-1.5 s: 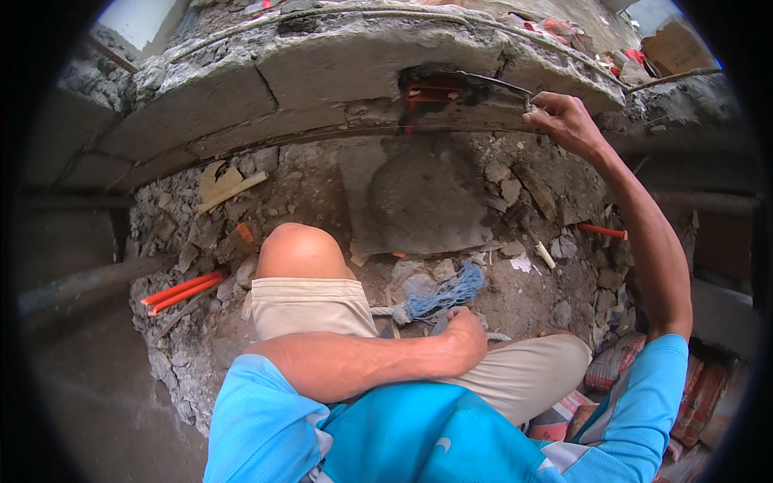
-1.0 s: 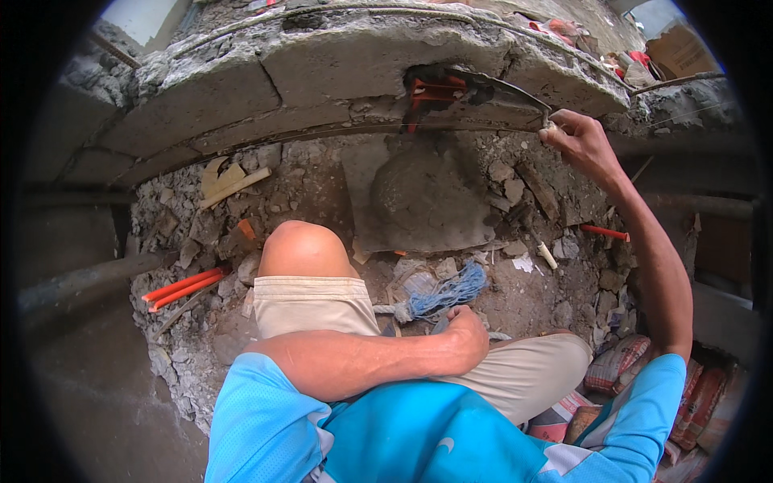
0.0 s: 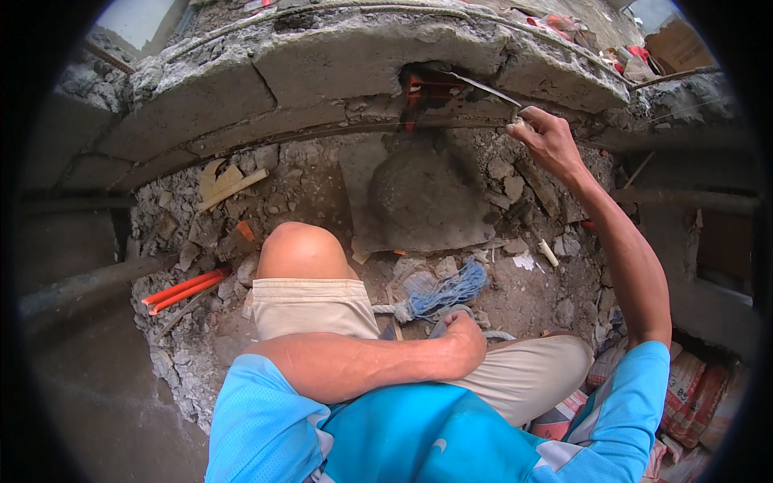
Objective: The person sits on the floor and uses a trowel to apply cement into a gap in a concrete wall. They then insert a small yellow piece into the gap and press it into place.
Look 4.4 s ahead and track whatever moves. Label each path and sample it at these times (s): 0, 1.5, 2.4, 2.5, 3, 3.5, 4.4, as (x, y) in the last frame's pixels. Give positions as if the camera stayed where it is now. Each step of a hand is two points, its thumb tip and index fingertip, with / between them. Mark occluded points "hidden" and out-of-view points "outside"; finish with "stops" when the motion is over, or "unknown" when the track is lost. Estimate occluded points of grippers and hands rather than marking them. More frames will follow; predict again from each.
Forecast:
metal trowel with pale handle: (493, 92) (510, 79) (471, 212) (473, 222) (493, 207) (472, 160) (454, 195)
left hand: (454, 351)/(458, 340) (462, 342)/(461, 338) (456, 352)/(459, 344) (451, 350)/(454, 343) (440, 341)/(437, 339) (434, 339)/(433, 331) (436, 339)/(435, 332)
right hand: (512, 128)/(520, 120) (546, 112)/(555, 114) (505, 235)/(507, 223) (505, 243)/(508, 228) (513, 233)/(519, 224) (499, 178)/(503, 166) (470, 216)/(476, 208)

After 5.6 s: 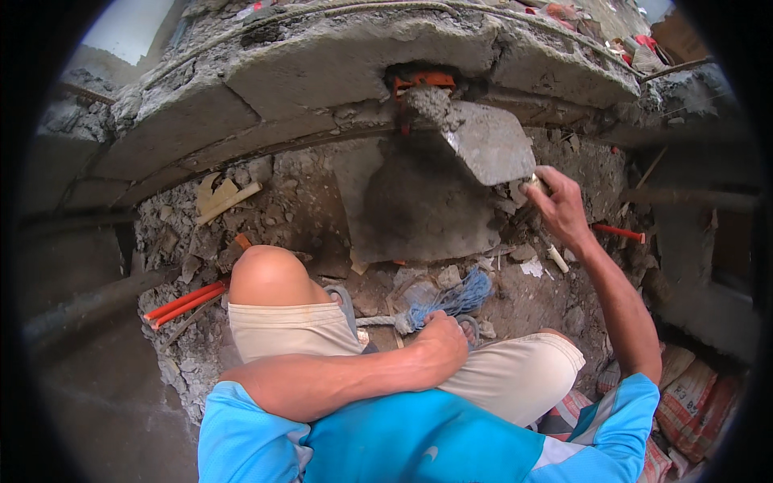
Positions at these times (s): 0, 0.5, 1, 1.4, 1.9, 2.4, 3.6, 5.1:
metal trowel with pale handle: (495, 147) (486, 112) (490, 98) (492, 80) (499, 68) (534, 66) (480, 99) (538, 63)
left hand: (443, 354)/(443, 349) (444, 357)/(446, 350) (450, 345)/(452, 338) (432, 145)/(421, 163) (408, 82)/(409, 99) (410, 79)/(411, 92) (396, 190)/(371, 187) (416, 213)/(400, 199)
right hand: (525, 188)/(532, 178) (524, 145)/(529, 136) (527, 125)/(534, 120) (529, 106)/(541, 115) (534, 91)/(546, 96) (578, 100)/(589, 112) (523, 130)/(524, 120) (584, 100)/(587, 103)

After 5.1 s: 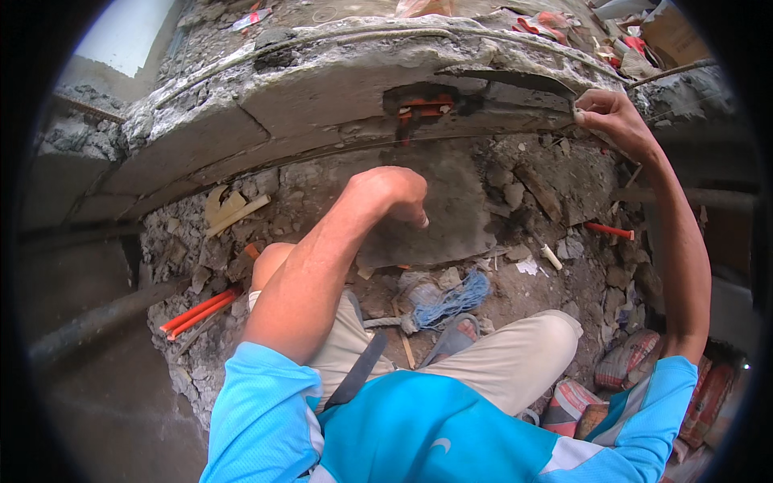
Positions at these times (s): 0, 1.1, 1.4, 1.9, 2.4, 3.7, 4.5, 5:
metal trowel with pale handle: (531, 82) (520, 100) (511, 90) (532, 77) (535, 98) (523, 101) (546, 119) (485, 203)
left hand: (422, 224)/(406, 210) (438, 245)/(423, 229) (432, 241)/(416, 225) (438, 241)/(423, 226) (449, 249)/(434, 233) (442, 259)/(430, 240) (448, 274)/(435, 259) (436, 311)/(429, 297)
right hand: (574, 117)/(577, 118) (558, 126)/(561, 127) (549, 110)/(552, 111) (571, 96)/(576, 89) (578, 126)/(583, 124) (561, 126)/(564, 124) (576, 161)/(576, 162) (494, 235)/(502, 234)

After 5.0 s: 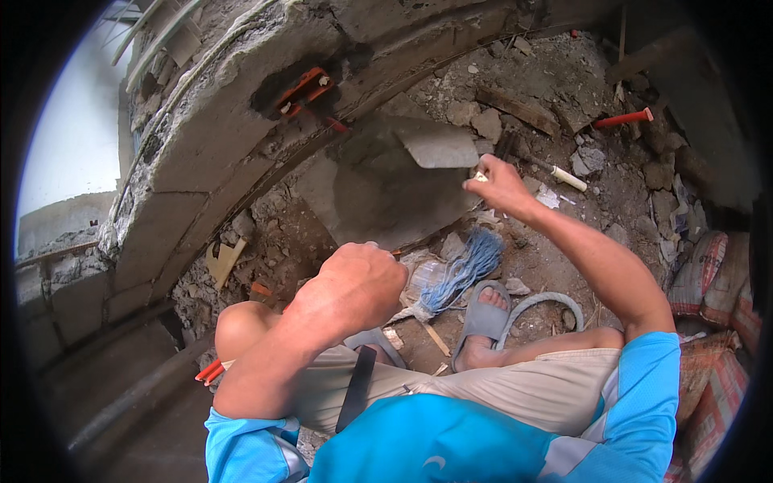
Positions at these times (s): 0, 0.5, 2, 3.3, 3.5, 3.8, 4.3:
metal trowel with pale handle: (444, 149) (438, 182) (442, 185) (443, 144) (444, 137) (430, 135) (413, 142)
left hand: (393, 302)/(383, 288) (431, 330)/(427, 323) (432, 363)/(432, 351) (410, 349)/(407, 342) (306, 233)/(305, 203) (121, 149)/(118, 142) (151, 116)/(138, 115)
right hand: (471, 181)/(484, 175) (484, 191)/(489, 179) (488, 189)/(494, 176) (485, 154)/(492, 141) (483, 145)/(488, 132) (471, 143)/(473, 129) (452, 147)/(451, 131)

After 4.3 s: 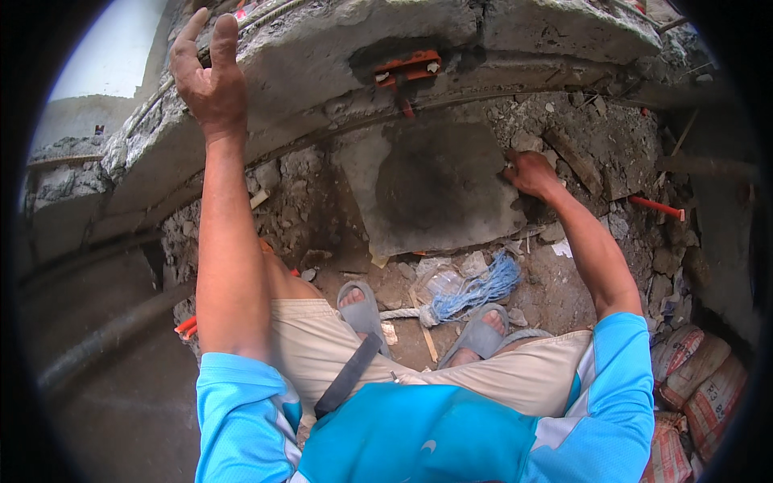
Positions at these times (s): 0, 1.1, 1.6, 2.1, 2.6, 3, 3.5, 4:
metal trowel with pale handle: (473, 155) (472, 168) (480, 169) (480, 169) (480, 169) (475, 169) (474, 167) (467, 177)
left hand: (228, 23)/(204, 18) (198, 15)/(195, 3) (256, 99)/(256, 92) (333, 153)/(312, 153) (389, 251)/(369, 232) (430, 368)/(424, 350) (421, 348)/(412, 338) (435, 351)/(435, 341)
right hand: (506, 173)/(508, 156) (505, 191)/(502, 178) (529, 178)/(531, 167) (545, 185)/(546, 175) (533, 189)/(535, 180) (511, 213)/(515, 200) (503, 202)/(506, 187) (428, 135)/(422, 92)

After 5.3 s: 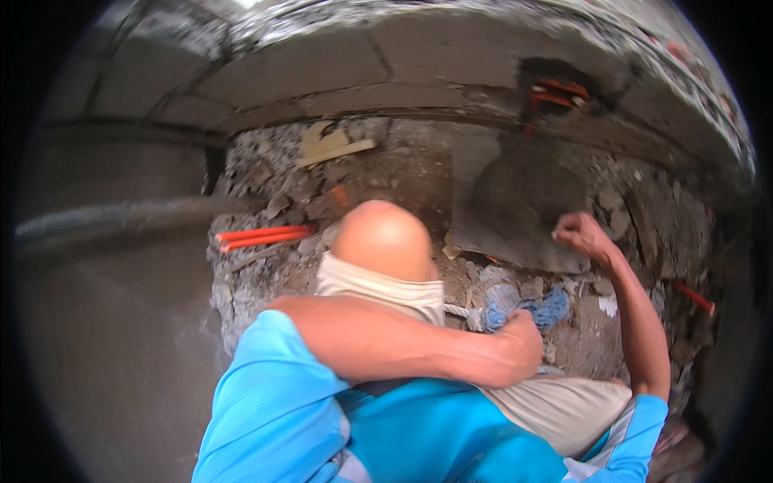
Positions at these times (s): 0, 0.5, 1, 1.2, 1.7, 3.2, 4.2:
small yellow sheet scrap: (321, 139) (321, 139) (321, 139) (334, 135) (300, 134) (681, 192) (638, 222)
left hand: (510, 364)/(511, 357) (580, 346)/(578, 338) (307, 141)/(302, 139) (324, 153)/(314, 152) (289, 152)/(285, 153) (662, 182)/(669, 184) (646, 222)/(639, 224)
right hand: (560, 237)/(564, 237) (605, 238)/(606, 237) (618, 284)/(620, 288) (624, 284)/(625, 287) (613, 271)/(617, 269) (663, 226)/(657, 210) (670, 209)/(669, 198)

